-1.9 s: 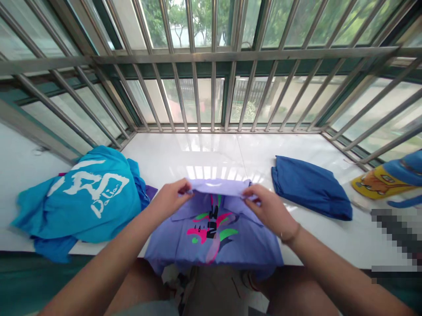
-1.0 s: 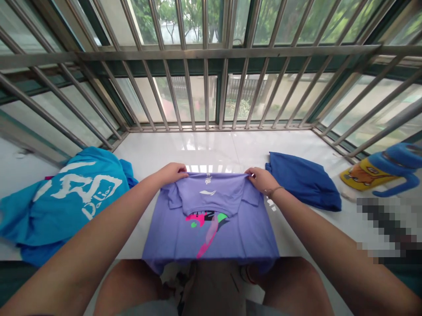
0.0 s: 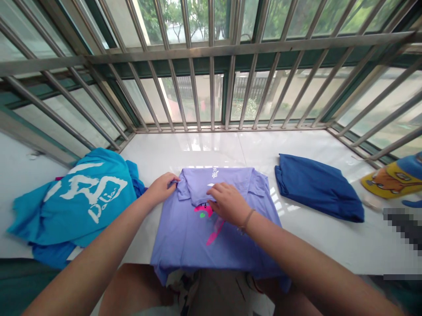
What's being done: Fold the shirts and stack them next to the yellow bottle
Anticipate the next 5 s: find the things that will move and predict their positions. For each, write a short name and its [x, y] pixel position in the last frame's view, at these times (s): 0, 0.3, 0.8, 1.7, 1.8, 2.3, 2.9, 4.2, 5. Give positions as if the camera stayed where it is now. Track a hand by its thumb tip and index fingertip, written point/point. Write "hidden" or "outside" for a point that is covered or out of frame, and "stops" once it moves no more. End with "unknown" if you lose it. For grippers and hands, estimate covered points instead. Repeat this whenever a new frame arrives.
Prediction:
left hand: [175, 183]/[179, 182] [174, 186]/[178, 181] [169, 184]/[174, 181] [178, 185]/[179, 184] [178, 186]/[182, 183] [179, 184]/[182, 179] [209, 199]/[212, 190] [243, 190]/[240, 196] [187, 175]/[187, 171]
right hand: [209, 200]/[208, 194] [183, 194]/[184, 194] [185, 205]/[188, 203] [199, 200]/[200, 200] [199, 196]/[199, 197] [191, 209]/[193, 206] [251, 191]/[250, 192] [255, 191]/[255, 192] [256, 169]/[253, 170]

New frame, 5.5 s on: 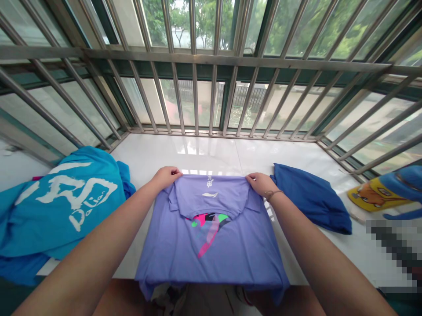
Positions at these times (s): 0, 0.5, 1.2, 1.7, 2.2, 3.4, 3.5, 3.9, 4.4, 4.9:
lavender T-shirt: [211, 228] [216, 232] [214, 231] [212, 226] [214, 237] [212, 239] [212, 239] [214, 249] [214, 241] [235, 240]
left hand: [182, 174]/[180, 178] [226, 210]/[226, 200] [196, 180]/[191, 177] [184, 166]/[181, 167] [167, 238]/[170, 239] [142, 283]/[153, 259] [138, 281]/[148, 260] [127, 285]/[135, 281] [152, 235]/[151, 235] [171, 245]/[173, 239]
right hand: [247, 176]/[246, 180] [247, 206]/[248, 201] [249, 189]/[250, 191] [246, 169]/[248, 170] [264, 252]/[254, 246] [272, 242]/[278, 232] [271, 264]/[275, 244] [294, 288]/[285, 283] [275, 236]/[280, 236] [291, 228]/[296, 230]

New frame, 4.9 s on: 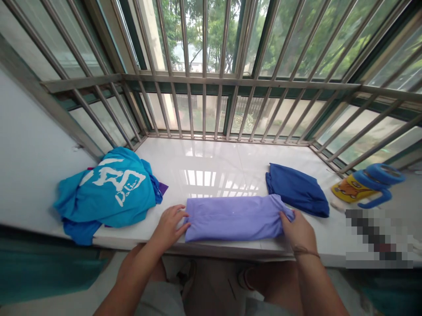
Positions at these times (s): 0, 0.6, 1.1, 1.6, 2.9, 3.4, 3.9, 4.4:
lavender T-shirt: [236, 219] [216, 216] [215, 216] [213, 217] [213, 218] [211, 217] [211, 223] [210, 223]
left hand: [187, 221]/[188, 218] [186, 222]/[193, 209] [182, 215]/[184, 218] [190, 215]/[183, 229] [191, 206]/[195, 195] [190, 201]/[191, 192] stops
right hand: [280, 210]/[284, 213] [188, 223]/[183, 219] [190, 229]/[194, 222] [183, 237]/[183, 238] [189, 254]/[187, 229] [194, 244]/[192, 223] [198, 268]/[196, 275] [207, 239]/[202, 252]

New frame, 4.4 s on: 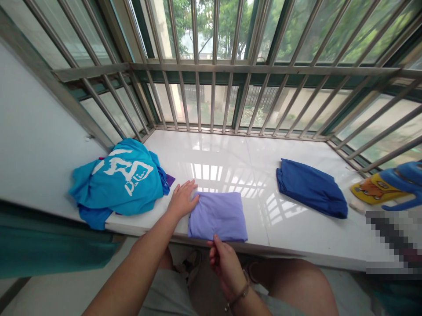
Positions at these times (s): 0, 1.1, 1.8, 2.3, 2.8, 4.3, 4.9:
lavender T-shirt: [217, 217] [216, 231] [227, 244] [261, 212] [314, 182] [320, 183] [320, 183]
left hand: [197, 195]/[198, 186] [195, 192]/[198, 187] [196, 192]/[198, 187] [196, 193]/[198, 187] [195, 193]/[198, 187] [191, 192]/[194, 187] [165, 203]/[168, 194]
right hand: [214, 233]/[208, 244] [212, 247]/[204, 253] [235, 242]/[226, 236] [265, 206]/[266, 200] [302, 181]/[308, 183] [267, 216]/[267, 209] [268, 217]/[266, 209]

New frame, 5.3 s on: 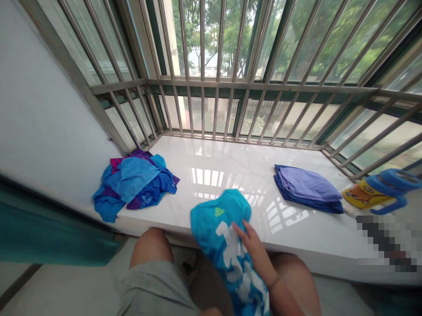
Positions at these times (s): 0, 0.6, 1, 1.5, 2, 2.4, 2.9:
turquoise T-shirt with white print: [228, 246] [217, 252] [224, 281] [228, 273] [207, 264] [211, 260] [215, 255]
right hand: [238, 243]/[236, 226] [257, 261]/[251, 251] [227, 294]/[226, 275] [248, 256]/[241, 258] [221, 303]/[220, 252] [259, 260]/[252, 260] [247, 264]/[247, 279]

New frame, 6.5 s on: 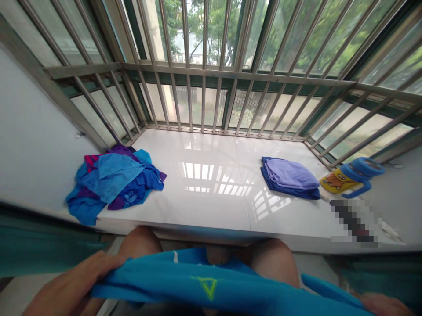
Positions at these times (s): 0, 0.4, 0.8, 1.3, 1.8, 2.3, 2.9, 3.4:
turquoise T-shirt with white print: hidden [212, 225] [220, 198] [221, 197] [222, 203] [220, 210] [220, 203] [220, 203]

